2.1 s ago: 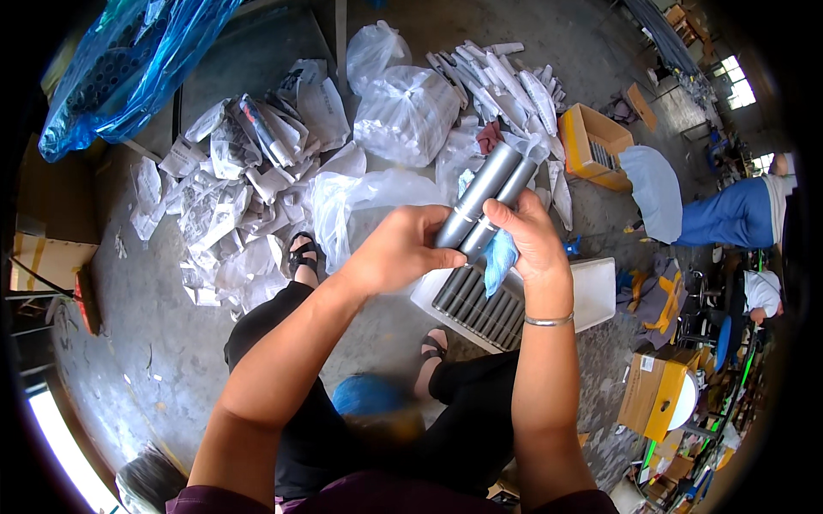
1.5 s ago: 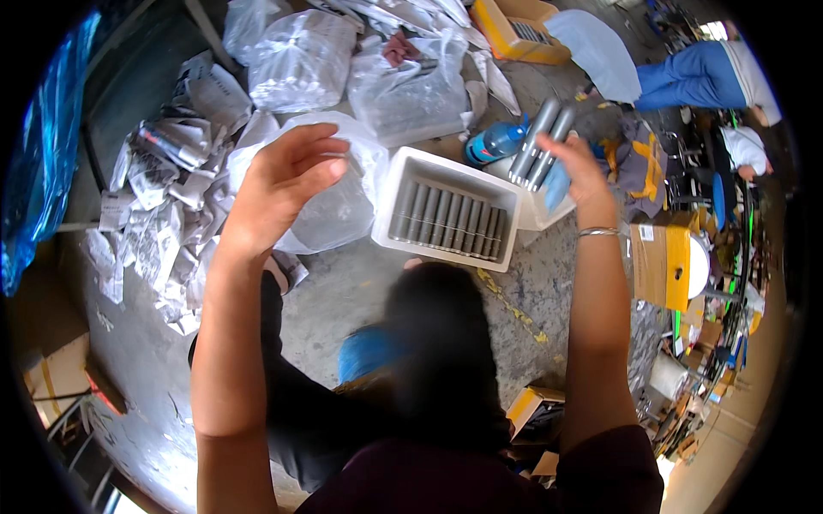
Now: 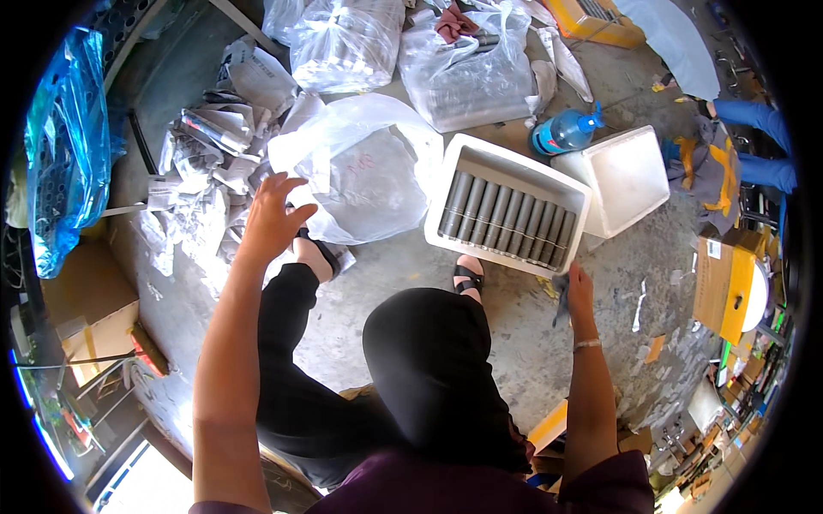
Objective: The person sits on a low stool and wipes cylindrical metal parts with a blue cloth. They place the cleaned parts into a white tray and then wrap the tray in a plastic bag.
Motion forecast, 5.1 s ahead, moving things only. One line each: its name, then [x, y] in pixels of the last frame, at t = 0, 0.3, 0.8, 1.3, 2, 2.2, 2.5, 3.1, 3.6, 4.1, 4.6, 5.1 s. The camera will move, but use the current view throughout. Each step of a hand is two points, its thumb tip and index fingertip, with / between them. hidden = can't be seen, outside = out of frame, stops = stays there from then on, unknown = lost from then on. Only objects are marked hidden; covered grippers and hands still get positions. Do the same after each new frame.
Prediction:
blue cloth: [561, 296] [529, 355] [531, 283] [521, 386] [208, 487] [245, 418] [148, 364] [736, 398] [566, 336] [618, 262] [566, 219] [570, 222]
translucent plastic bag: [360, 170] [354, 171] [111, 110] [164, 416] [149, 493] [205, 421] [203, 404] [669, 376] [552, 181] [530, 197] [512, 215] [509, 225]
left hand: [311, 210]/[302, 183] [329, 220]/[310, 210] unknown
right hand: [570, 265]/[566, 280] [531, 329]/[529, 326] [541, 261]/[554, 222] [519, 362]/[538, 326] [157, 477]/[152, 462] [175, 408]/[176, 394] [74, 324]/[90, 321] unknown

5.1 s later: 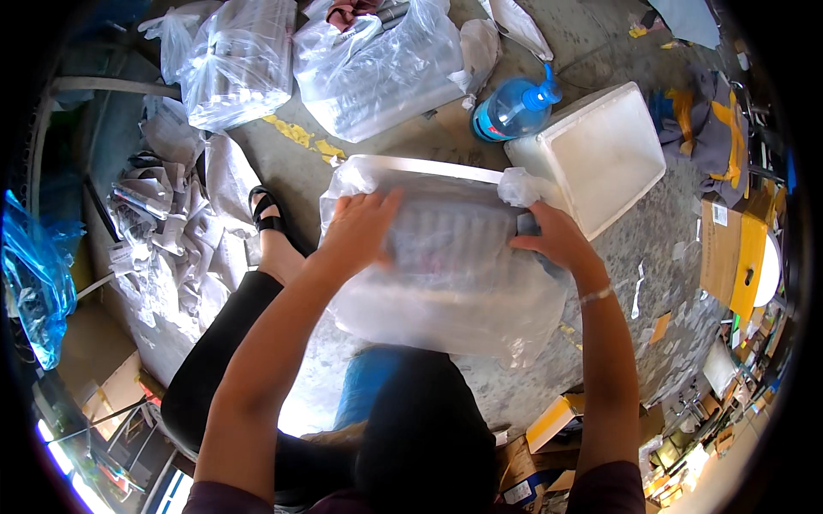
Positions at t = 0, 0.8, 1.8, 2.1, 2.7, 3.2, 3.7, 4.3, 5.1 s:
blue cloth: [532, 235] [573, 285] [517, 319] [540, 312] [515, 288] [517, 325] [518, 355] [491, 420] [477, 402]
translucent plastic bag: [444, 257] [442, 260] [441, 244] [445, 245] [451, 240] [433, 236] [464, 262] [518, 349] [514, 323]
white tray of metal cylinders: [446, 236] [446, 236] [446, 236] [446, 236] [456, 233] [440, 225] [473, 252] [526, 326] [521, 321]
left hand: [385, 259]/[397, 193] [360, 293]/[346, 258] [366, 312]/[360, 283] [376, 264]/[349, 231] [366, 261]/[349, 229] [333, 235]/[329, 240] [387, 227]/[383, 219] [508, 303]/[521, 277] [492, 259]/[500, 246]
right hand: [520, 240]/[531, 215] [549, 286]/[564, 257] [515, 329]/[520, 296] [541, 294]/[549, 265] [511, 285]/[530, 268] [518, 279]/[528, 276] [521, 320]/[529, 329] [514, 400]/[511, 405] [509, 381]/[507, 384]

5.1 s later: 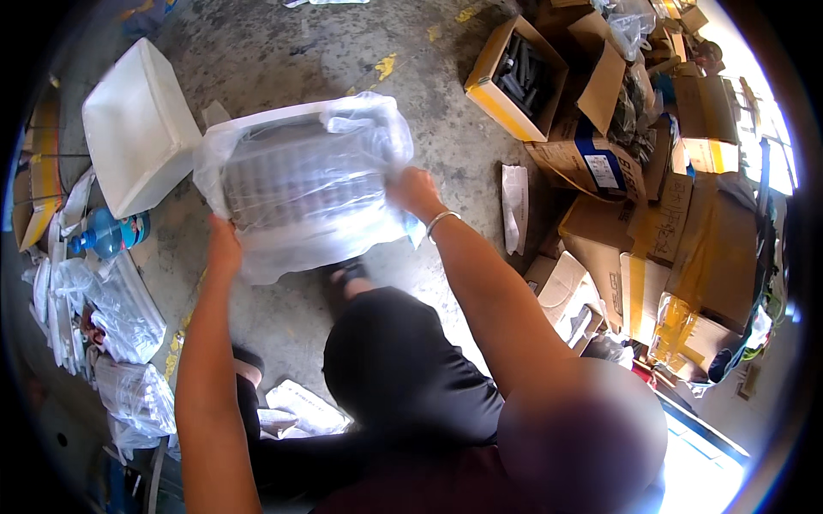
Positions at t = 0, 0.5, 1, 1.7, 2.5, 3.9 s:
blue cloth: [414, 229] [417, 243] [464, 200] [442, 212] [406, 231] [548, 268]
translucent plastic bag: [309, 186] [280, 213] [290, 218] [283, 220] [313, 182] [528, 202]
white tray of metal cylinders: [306, 177] [273, 202] [289, 210] [281, 209] [306, 174] [526, 186]
piece of wrapping paper: [514, 208] [514, 208] [487, 172] [159, 365] hidden hidden
left hand: [232, 223]/[227, 208] [211, 259]/[199, 231] [211, 275]/[203, 250] [221, 259]/[205, 237] [219, 219]/[220, 214] [485, 182]/[483, 160]
right hand: [390, 187]/[403, 183] [398, 207]/[401, 196] [471, 169]/[481, 165] [312, 150]/[319, 126] [395, 190]/[403, 183] [558, 240]/[565, 245]

